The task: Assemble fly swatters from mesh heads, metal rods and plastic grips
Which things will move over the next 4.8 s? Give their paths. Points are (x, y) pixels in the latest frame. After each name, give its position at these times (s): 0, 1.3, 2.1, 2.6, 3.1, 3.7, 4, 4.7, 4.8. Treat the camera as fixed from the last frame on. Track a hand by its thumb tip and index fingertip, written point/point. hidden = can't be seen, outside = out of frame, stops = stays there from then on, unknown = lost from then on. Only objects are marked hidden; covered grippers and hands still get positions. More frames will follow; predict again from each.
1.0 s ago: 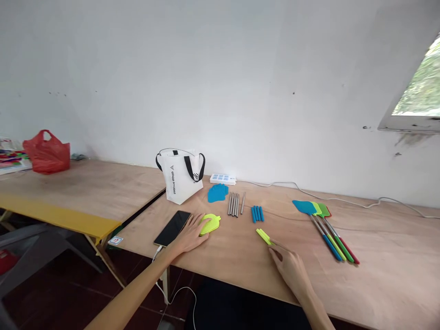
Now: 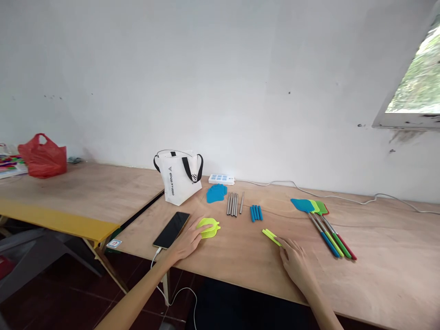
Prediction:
silver metal rod: (241, 204) (241, 204) (242, 205) (240, 228) (245, 246) (239, 246) stops
silver metal rod: (243, 204) (243, 204) (244, 205) (242, 227) (246, 243) (240, 243) stops
bunch of blue plastic grips: (256, 213) (256, 213) (256, 213) (256, 213) (256, 213) (256, 213) (255, 213) (249, 208) (249, 208)
left hand: (200, 233)/(213, 225) (242, 221)/(242, 212) (246, 224)/(252, 218) (252, 267)/(253, 258) (247, 247)/(253, 249) (245, 248)/(253, 243) (246, 248)/(252, 243) (245, 249)/(251, 246) (245, 249)/(250, 247)
right hand: (283, 249)/(272, 238) (282, 249)/(272, 238) (281, 249)/(272, 238) (281, 249)/(272, 239) (281, 248)/(272, 238) (268, 231)/(264, 224) (252, 211)/(259, 209) (243, 210)/(247, 208) (243, 211)/(247, 207)

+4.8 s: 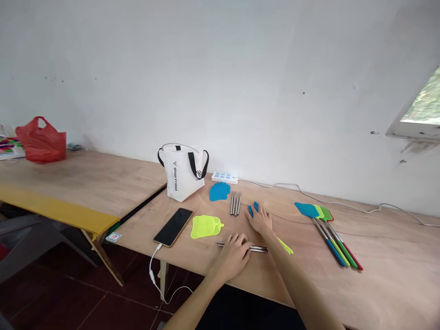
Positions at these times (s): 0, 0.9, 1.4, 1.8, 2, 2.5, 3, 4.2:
yellow plastic grip: (283, 247) (283, 247) (283, 247) (277, 246) (277, 247) (277, 248) (275, 248) (264, 254)
silver metal rod: (242, 247) (242, 247) (242, 247) (239, 243) (241, 244) (240, 245) (239, 242) (230, 247)
left hand: (249, 251)/(254, 249) (249, 250)/(255, 247) (249, 250)/(254, 246) (246, 247)/(245, 245) (247, 250)/(247, 245) (248, 249)/(246, 246) (245, 243)/(244, 245) (249, 246)/(246, 242)
right hand: (246, 212)/(250, 207) (247, 211)/(248, 209) (266, 217)/(262, 214) (280, 249)/(278, 245) (279, 249)/(277, 246) (277, 249)/(276, 246) (278, 249)/(274, 249) (282, 246)/(281, 244)

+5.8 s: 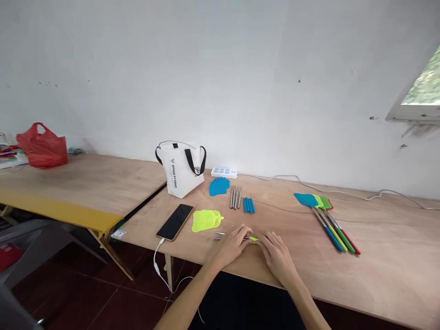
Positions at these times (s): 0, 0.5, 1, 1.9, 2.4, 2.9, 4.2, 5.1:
yellow mesh swatter head: (204, 220) (204, 220) (204, 220) (204, 220) (204, 220) (205, 218) (215, 206) (221, 210)
yellow plastic grip: (260, 243) (260, 243) (261, 241) (267, 236) (267, 236) (267, 235) (274, 234) (276, 235)
yellow plastic grip: (258, 240) (257, 231) (260, 235) (266, 231) (268, 232) stops
silver metal rod: (232, 241) (232, 241) (235, 237) (241, 231) (241, 230) (241, 230) (251, 222) (252, 223)
silver metal rod: (233, 235) (231, 233) (234, 230) (241, 227) (242, 226) (245, 227) stops
left hand: (252, 239)/(253, 238) (246, 239)/(248, 239) (245, 239)/(249, 239) (237, 232)/(242, 232) (235, 231)/(241, 224) (216, 221)/(225, 214) (215, 202)/(213, 198) (221, 208)/(220, 200)
right hand: (261, 243)/(254, 241) (261, 242)/(257, 235) (269, 242)/(265, 242) (275, 240)/(269, 236) (274, 240)/(271, 235) (274, 239)/(271, 237) (273, 238)/(266, 230) (275, 238)/(265, 228)

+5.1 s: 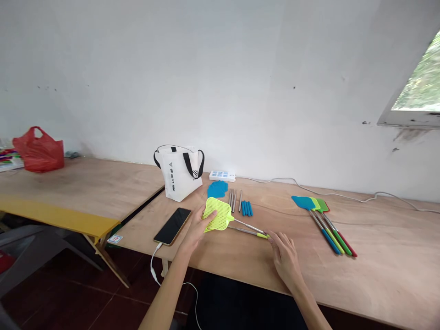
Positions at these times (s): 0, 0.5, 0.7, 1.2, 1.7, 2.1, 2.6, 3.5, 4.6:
yellow mesh swatter head: (218, 214) (226, 225) (227, 230) (230, 238) (221, 238) (215, 241) stops
yellow mesh swatter head: (207, 223) (207, 223) (207, 223) (207, 223) (207, 223) (209, 221) (212, 220) (215, 210) (221, 215)
yellow plastic grip: (274, 238) (289, 256) (292, 260) (298, 268) (288, 259) hidden hidden hidden (275, 253)
yellow plastic grip: (265, 237) (265, 237) (265, 237) (265, 237) (265, 237) (265, 242) (269, 248) (270, 242) (284, 245)
silver metal rod: (250, 226) (258, 241) (260, 246) (263, 253) (255, 247) (248, 247) stops
silver metal rod: (242, 230) (242, 230) (242, 230) (242, 230) (242, 230) (240, 232) (242, 243) (246, 234) (252, 228)
left hand: (219, 212)/(217, 204) (228, 226)/(227, 218) (233, 232)/(231, 224) (236, 225)/(233, 230) (227, 224)/(223, 223) (221, 232)/(220, 228) (215, 225)/(219, 222) (215, 212)/(213, 205) (221, 214)/(221, 206)
right hand: (272, 242)/(263, 231) (263, 246)/(255, 236) (258, 249)/(253, 241) (257, 250)/(252, 250) (254, 248)/(252, 242) (259, 244)/(255, 237) (261, 241)/(261, 247) (266, 244)/(257, 239) (271, 243)/(261, 229)

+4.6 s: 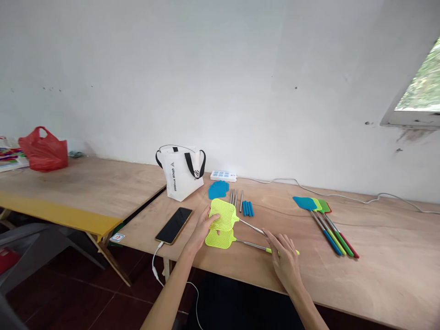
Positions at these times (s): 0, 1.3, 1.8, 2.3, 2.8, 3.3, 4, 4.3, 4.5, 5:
yellow mesh swatter head: (219, 237) (219, 237) (219, 237) (218, 235) (220, 226) stops
yellow mesh swatter head: (223, 214) (232, 240) (223, 225) (225, 230) (223, 224) (222, 223) (222, 219) stops
yellow plastic grip: (276, 253) hidden hidden (280, 250) (274, 240) (273, 239) (272, 237) stops
yellow plastic grip: (285, 245) (301, 258) (287, 249) (285, 249) (277, 236) (275, 235) stops
silver metal rod: (252, 245) (252, 245) (252, 245) (251, 242) (248, 233) stops
silver metal rod: (254, 227) (265, 250) (254, 238) (255, 240) (251, 231) (249, 229) (248, 226) stops
left hand: (223, 214)/(222, 206) (239, 224)/(235, 229) (226, 221)/(222, 212) (225, 225)/(222, 215) (218, 222)/(220, 217) (219, 224)/(221, 217) (219, 222)/(222, 218) (221, 224)/(223, 217) stops
right hand: (273, 243)/(263, 229) (267, 251)/(258, 257) (265, 245)/(257, 236) (281, 250)/(280, 248) (283, 241)/(285, 242) (284, 243)/(281, 241) (287, 242)/(277, 237) (286, 243)/(278, 236) (284, 242)/(283, 235) (285, 242)/(284, 237)

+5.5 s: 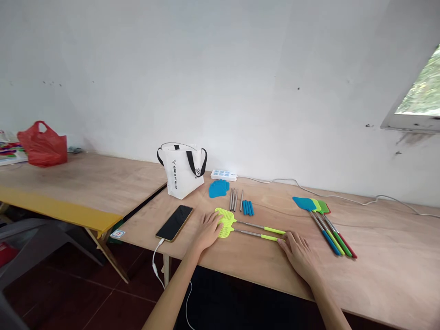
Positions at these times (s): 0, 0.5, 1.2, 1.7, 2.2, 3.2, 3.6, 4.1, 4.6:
yellow plastic grip: (275, 230) (275, 230) (275, 230) (275, 230) (275, 230) (276, 233) (277, 237) (278, 233) (295, 231)
silver metal rod: (250, 225) (251, 224) (251, 224) (251, 224) (251, 224) (251, 226) (252, 228) (251, 224) (261, 224)
left hand: (222, 224)/(225, 217) (222, 224)/(225, 217) (222, 224)/(226, 218) (223, 224)/(226, 217) (223, 224)/(226, 217) (222, 224)/(226, 217) (223, 224)/(225, 216) (218, 211)/(220, 207) (235, 226)/(226, 209)
right hand: (280, 241)/(283, 242) (282, 241)/(281, 236) (281, 241)/(282, 231) (281, 241)/(281, 231) (281, 241)/(281, 231) (284, 239)/(285, 234) (285, 238)/(287, 243) (286, 236)/(287, 238) (293, 230)/(288, 229)

